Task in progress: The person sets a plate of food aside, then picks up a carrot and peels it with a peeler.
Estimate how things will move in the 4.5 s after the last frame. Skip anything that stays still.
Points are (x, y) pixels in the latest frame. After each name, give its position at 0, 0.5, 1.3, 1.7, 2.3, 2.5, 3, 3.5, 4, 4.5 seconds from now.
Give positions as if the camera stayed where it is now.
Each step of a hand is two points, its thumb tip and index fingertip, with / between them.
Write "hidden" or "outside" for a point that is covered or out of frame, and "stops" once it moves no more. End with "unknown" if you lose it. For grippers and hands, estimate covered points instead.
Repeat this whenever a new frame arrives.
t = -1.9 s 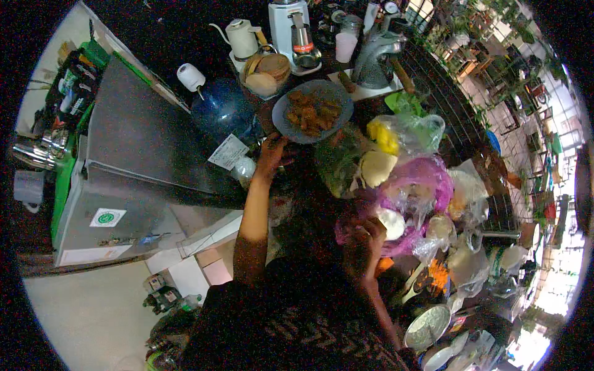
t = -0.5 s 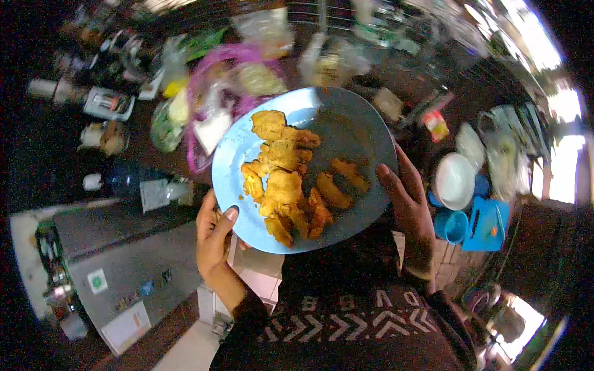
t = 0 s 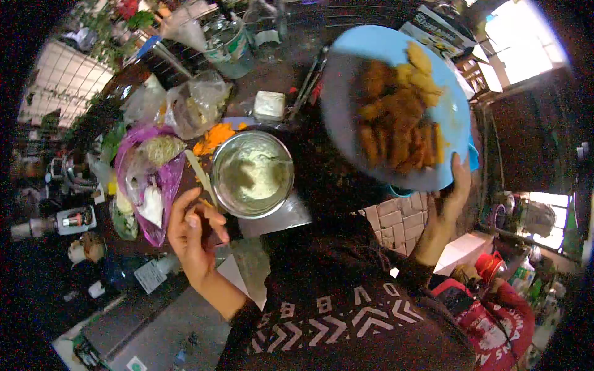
light blue plate of fried food: (396, 109) (444, 147) (436, 146) (430, 146) stops
carrot: (174, 205) (174, 205) (180, 216) (187, 234) (185, 218) (187, 206) (178, 205) (180, 202) (183, 194) (185, 202)
pale green Y-shaped peeler: (207, 184) (207, 184) (207, 184) (207, 184) (201, 187) (188, 197) (191, 205) (199, 205) (203, 196) (179, 208)
left hand: (191, 213)/(196, 188) (151, 222)/(150, 213) (189, 217)/(173, 215) (195, 232)/(182, 224) (190, 220)/(188, 213) (193, 207)/(186, 199) (181, 206)/(177, 202) (183, 197)/(183, 198) (185, 189)/(186, 192) (177, 208)/(181, 196)
right hand: (456, 154)/(452, 138) (453, 182)/(455, 178) (457, 170)/(455, 178) (231, 243)/(208, 224) (213, 192)/(198, 169) (200, 193)/(194, 175) (202, 206)/(198, 183) (210, 203)/(205, 181) (212, 197)/(208, 174) (190, 208)/(183, 192)

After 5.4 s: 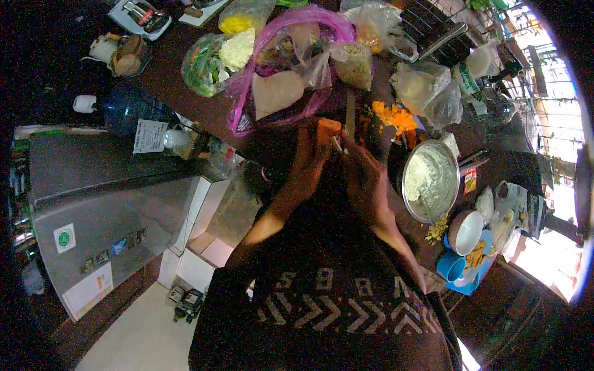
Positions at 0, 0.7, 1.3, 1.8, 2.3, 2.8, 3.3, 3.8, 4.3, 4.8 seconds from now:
carrot: (327, 133) (325, 132) (323, 130) (311, 131) (305, 126) (313, 135) (307, 129) (312, 123) (309, 121) (285, 126)
pale green Y-shaped peeler: (340, 147) (337, 144) (338, 144) (337, 149) (354, 139) (349, 144) (350, 134) (334, 132) (322, 126) (294, 132)
left hand: (331, 136)/(330, 123) (324, 133)/(330, 124) (320, 131)/(326, 120) (324, 134)/(318, 119) (317, 129)/(312, 117) (337, 142)/(319, 116) (329, 133)/(317, 120) (305, 123)/(320, 118) (302, 126)/(318, 116) (280, 134)/(296, 123)
right hand: (348, 158)/(344, 136) (347, 156)/(341, 135) (348, 159)/(351, 132) (339, 167)/(340, 130) (347, 155)/(345, 134) (342, 157)/(354, 121) (346, 154)/(337, 128) (344, 141)/(338, 119) (331, 135)/(325, 116) (304, 139)/(298, 123)

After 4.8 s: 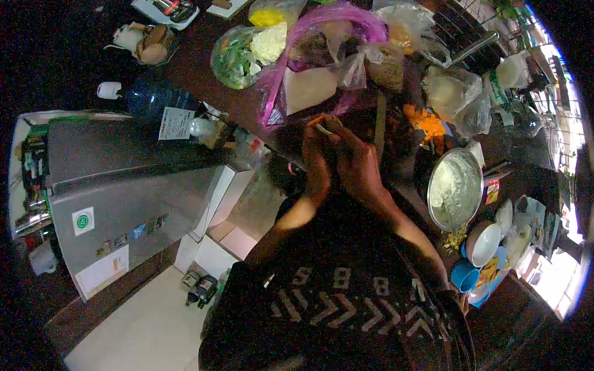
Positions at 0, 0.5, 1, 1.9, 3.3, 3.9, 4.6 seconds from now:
carrot: (316, 123) (300, 128) (299, 125) (316, 105) (342, 116) (342, 119) (335, 115)
pale green Y-shaped peeler: (327, 131) (309, 136) (314, 145) (356, 153) (389, 140) (372, 143) (371, 141)
left hand: (311, 131)/(327, 121) (293, 136)/(308, 121) (278, 129)/(302, 110) (292, 94)/(313, 79) (356, 131)/(346, 99) (335, 110)/(339, 98) (332, 106)/(325, 86)
right hand: (335, 139)/(331, 121) (318, 144)/(313, 122) (323, 153)/(318, 131) (367, 165)/(360, 143) (384, 145)/(387, 127) (373, 149)/(373, 123) (375, 153)/(378, 128)

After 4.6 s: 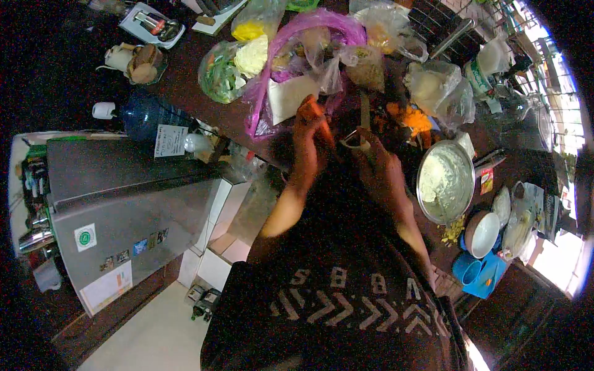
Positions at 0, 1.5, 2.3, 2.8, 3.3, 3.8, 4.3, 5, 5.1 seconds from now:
carrot: (318, 121) (340, 120) (339, 116) (339, 119) (338, 117) (329, 117) (315, 116) (336, 114) (339, 115)
pale green Y-shaped peeler: (355, 143) (349, 125) (347, 121) (342, 124) (343, 127) (341, 139) (372, 143) (348, 119) (351, 120)
left hand: (314, 112)/(307, 94) (332, 117)/(342, 112) (336, 118)/(342, 108) (333, 119)/(342, 110) (329, 119)/(339, 110) (320, 111)/(331, 104) (296, 103)/(309, 94) (332, 115)/(334, 101) (338, 118)/(336, 101)
right hand: (360, 154)/(360, 129) (357, 133)/(352, 114) (353, 131)/(351, 110) (350, 134)/(349, 114) (350, 138)/(347, 115) (351, 154)/(345, 133) (369, 147)/(367, 135) (354, 129)/(353, 108) (356, 130)/(356, 110)

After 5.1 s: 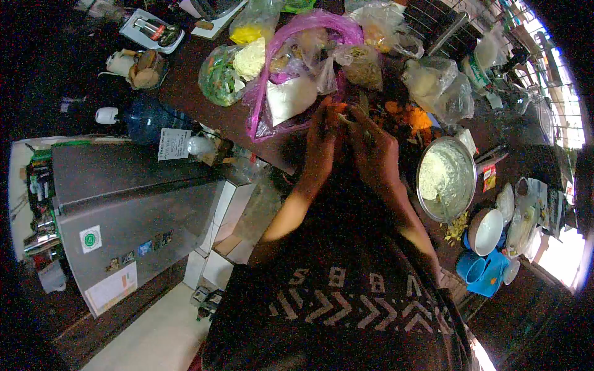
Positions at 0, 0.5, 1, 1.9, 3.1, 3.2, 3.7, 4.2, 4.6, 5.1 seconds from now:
carrot: (336, 114) (317, 142) (305, 141) (318, 112) (310, 105) (313, 109) (314, 111) stops
pale green Y-shaped peeler: (347, 119) (361, 134) (341, 150) (335, 132) (368, 138) (369, 137) (344, 143) (346, 134) (346, 144) (344, 134)
left hand: (335, 117)/(333, 101) (321, 145)/(310, 136) (314, 142)/(305, 132) (309, 104)/(331, 110) (319, 101)/(318, 82) (329, 104)/(311, 82) (302, 95)/(322, 98) (308, 95)/(323, 100) (309, 94)/(322, 99) (301, 94)/(323, 102)
right hand: (353, 129)/(352, 109) (365, 139)/(364, 126) (346, 158)/(339, 135) (349, 150)/(344, 135) (365, 143)/(364, 127) (364, 142)/(363, 126) (352, 157)/(345, 139) (355, 147)/(349, 128) (354, 155)/(347, 138) (354, 144)/(349, 128)

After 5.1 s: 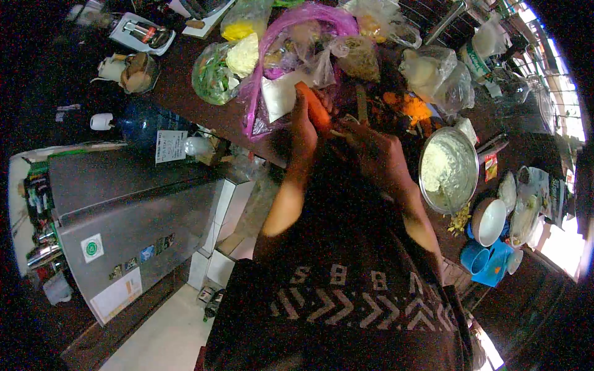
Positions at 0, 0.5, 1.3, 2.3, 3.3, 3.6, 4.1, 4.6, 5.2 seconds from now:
carrot: (314, 107) (303, 108) (328, 118) (317, 113) (329, 112) (332, 111) (324, 113) (336, 113) (330, 114)
pale green Y-shaped peeler: (343, 128) (354, 138) (363, 140) (368, 136) (345, 130) (341, 127) (343, 137) (349, 125) (345, 135)
left hand: (297, 88)/(320, 95) (276, 88)/(298, 90) (351, 133)/(337, 126) (338, 113)/(328, 118) (322, 104)/(336, 108) (324, 102)/(341, 98) (314, 100)/(328, 93) (332, 106)/(348, 103) (320, 102)/(337, 98)
right hand: (354, 138)/(348, 122) (360, 148)/(354, 132) (358, 147)/(367, 119) (364, 145)/(374, 119) (345, 138)/(344, 114) (353, 139)/(352, 120) (349, 149)/(344, 129) (355, 137)/(352, 118) (355, 149)/(351, 134)

